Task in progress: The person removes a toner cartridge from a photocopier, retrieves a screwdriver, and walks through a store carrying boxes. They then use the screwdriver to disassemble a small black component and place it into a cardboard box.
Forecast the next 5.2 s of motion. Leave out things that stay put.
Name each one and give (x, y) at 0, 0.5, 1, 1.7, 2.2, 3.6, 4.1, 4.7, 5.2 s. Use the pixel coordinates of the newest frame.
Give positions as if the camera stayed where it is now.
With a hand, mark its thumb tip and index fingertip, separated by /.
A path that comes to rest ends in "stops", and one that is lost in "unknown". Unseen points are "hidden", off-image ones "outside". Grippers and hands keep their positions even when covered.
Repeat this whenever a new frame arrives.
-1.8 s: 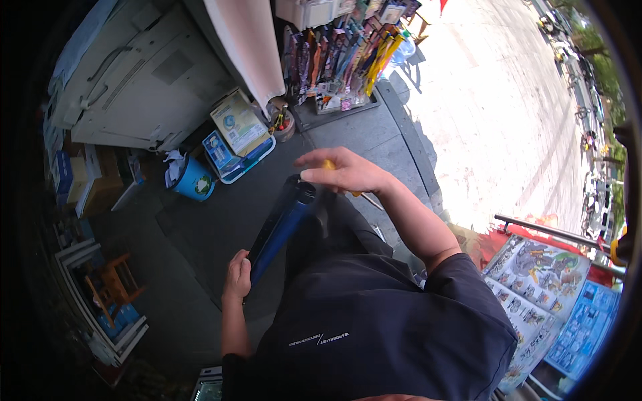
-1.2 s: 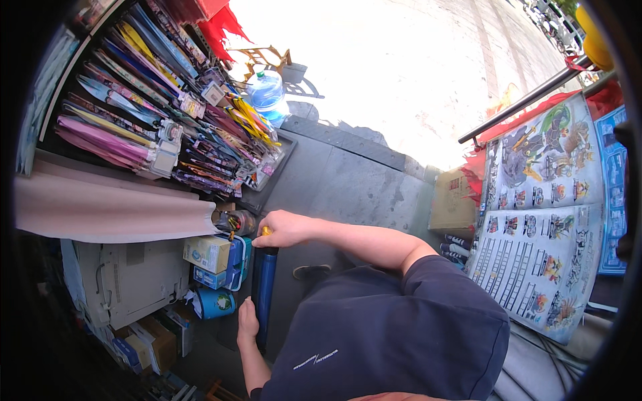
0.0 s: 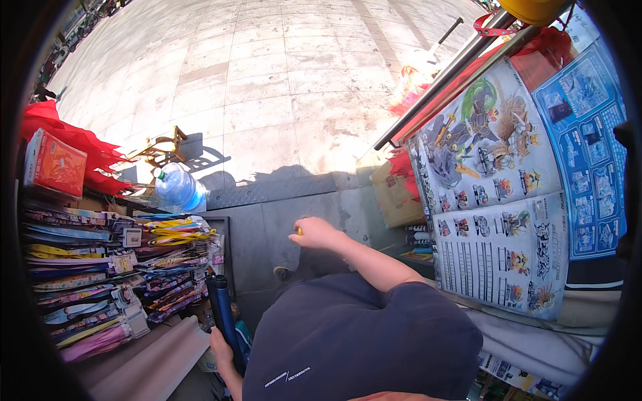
blue and black toner cartridge: (227, 321) (235, 301) (265, 303) (300, 359) outside outside outside outside outside
yellow-handled screwdriver: (300, 232) (293, 191) (292, 189) (270, 273) hidden outside hidden hidden outside
left hand: (211, 327)/(225, 331) (228, 315)/(240, 320) (253, 319)/(263, 325) (302, 375)/(310, 371) outside outside outside outside outside
right hand: (291, 238)/(297, 233) (289, 195)/(295, 193) (287, 196)/(289, 191) (272, 283)/(267, 272) (267, 359)/(258, 350) outside outside outside outside

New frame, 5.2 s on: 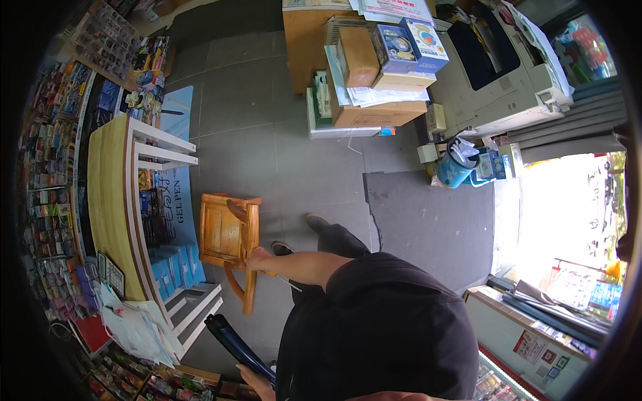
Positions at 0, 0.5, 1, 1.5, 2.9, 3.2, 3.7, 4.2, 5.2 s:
blue and black toner cartridge: (240, 350) (195, 333) (183, 263) (191, 217) (173, 9) outside outside outside outside
yellow-handled screwdriver: (275, 275) hidden hidden hidden outside outside outside hidden hidden
small wooden chair: (232, 239) (200, 231) (200, 219) (200, 219) (200, 219) hidden hidden hidden hidden
left hand: (239, 366)/(245, 364) (190, 342)/(197, 341) (173, 274)/(178, 268) (175, 227)/(182, 224) (161, 9)/(163, 22) outside outside outside outside
right hand: (243, 264)/(256, 267) (208, 251)/(214, 255) (332, 223)/(331, 222) (374, 230)/(374, 231) outside/(230, 1) outside outside outside outside

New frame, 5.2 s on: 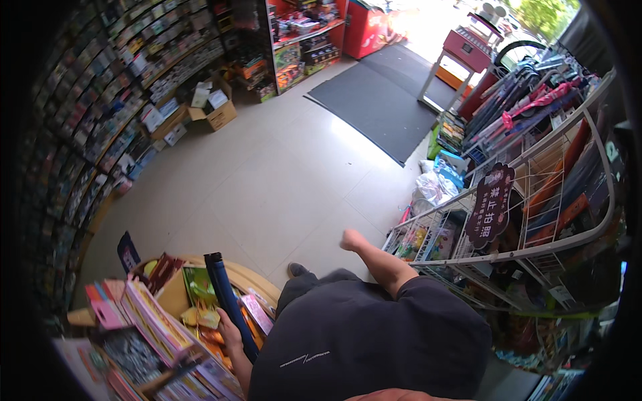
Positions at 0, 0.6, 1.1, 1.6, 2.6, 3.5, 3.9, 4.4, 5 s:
blue and black toner cartridge: (229, 301) (144, 216) (106, 203) (82, 214) (57, 277) hidden hidden hidden hidden
left hand: (219, 310)/(224, 308) (134, 218)/(146, 228) (100, 205)/(111, 212) (76, 217)/(86, 220) (54, 280)/(60, 280) unknown
right hand: (343, 243)/(345, 242) (278, 180)/(281, 181) (184, 146)/(187, 144) (144, 153)/(145, 152) (82, 222)/(84, 220) (64, 278)/(65, 276) (56, 313)/(57, 313) (61, 312)/(61, 311) unknown

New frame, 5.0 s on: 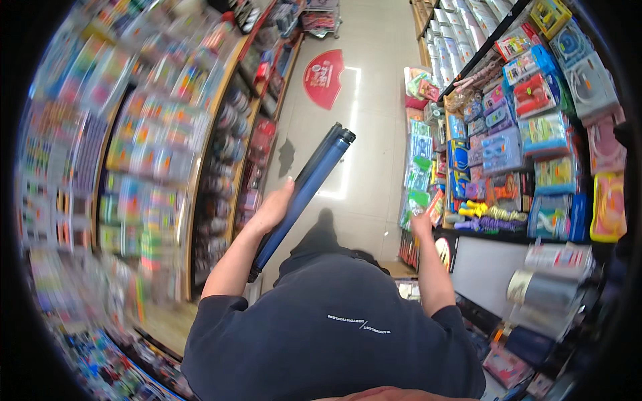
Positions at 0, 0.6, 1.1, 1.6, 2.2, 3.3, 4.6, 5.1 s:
blue and black toner cartridge: (306, 189) (367, 4) outside outside outside outside stops
left hand: (288, 180)/(294, 201) outside/(355, 11) outside outside outside outside outside outside
right hand: (413, 216)/(415, 219) (426, 101)/(426, 106) (424, 45)/(427, 51) outside outside outside outside outside

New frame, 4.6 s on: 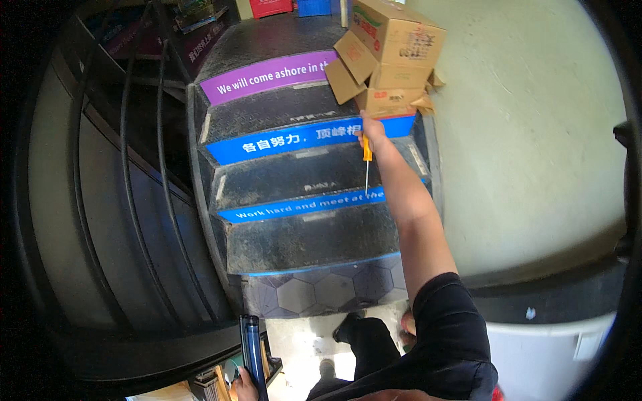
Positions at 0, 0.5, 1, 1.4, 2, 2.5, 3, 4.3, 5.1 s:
blue and black toner cartridge: (255, 369) (251, 350) (227, 309) (220, 275) (309, 321) outside outside hidden hidden
yellow-handled screwdriver: (367, 160) (350, 127) (365, 186) (360, 362) hidden hidden outside hidden hidden
open cardboard box with red and green print: (391, 50) (391, 48) (378, 84) (416, 270) outside outside hidden hidden hidden
left hand: (250, 373)/(239, 369) (261, 372)/(240, 359) (216, 307)/(225, 311) (201, 263)/(218, 260) (311, 318)/(324, 302) outside outside unknown
right hand: (361, 110)/(360, 123) (368, 90)/(361, 98) (387, 143)/(386, 143) (392, 322)/(392, 316) outside outside outside unknown

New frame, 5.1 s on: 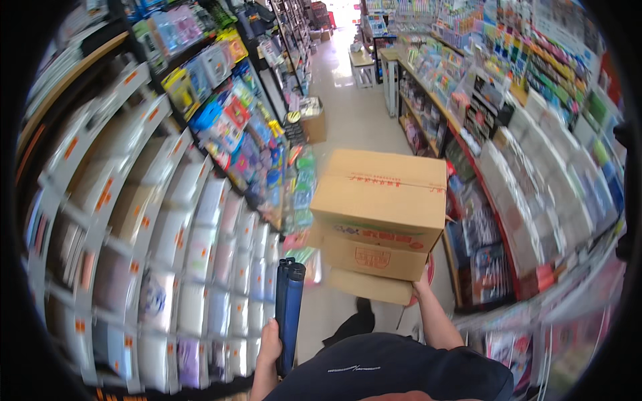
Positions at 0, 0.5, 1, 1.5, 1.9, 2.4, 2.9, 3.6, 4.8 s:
blue and black toner cartridge: (288, 316) (314, 137) (309, 88) (302, 58) (303, 47) (307, 37) (308, 32) (312, 25) (325, 17)
yellow-handled screwdriver: (406, 305) (400, 175) hidden hidden hidden (339, 46) (338, 36) (338, 29) (346, 23)
open cardboard box with red and green print: (379, 219) (373, 123) (352, 74) (336, 57) (327, 47) (329, 38) (331, 30) (336, 24) (349, 18)
left hand: (269, 320)/(278, 334) (305, 134)/(308, 146) (301, 84)/(307, 93) (297, 55)/(301, 61) (298, 44)/(303, 49) (304, 34)/(305, 39) (305, 30)/(308, 33) (310, 23)/(311, 27) (323, 16)/(324, 18)
right hand: (410, 264)/(407, 260) (399, 147)/(398, 148) (368, 86)/(369, 89) (349, 63)/(349, 66) (339, 51)/(339, 53) (338, 41)/(338, 43) (338, 32)/(338, 34) (340, 26)/(340, 27) (350, 20)/(350, 21)

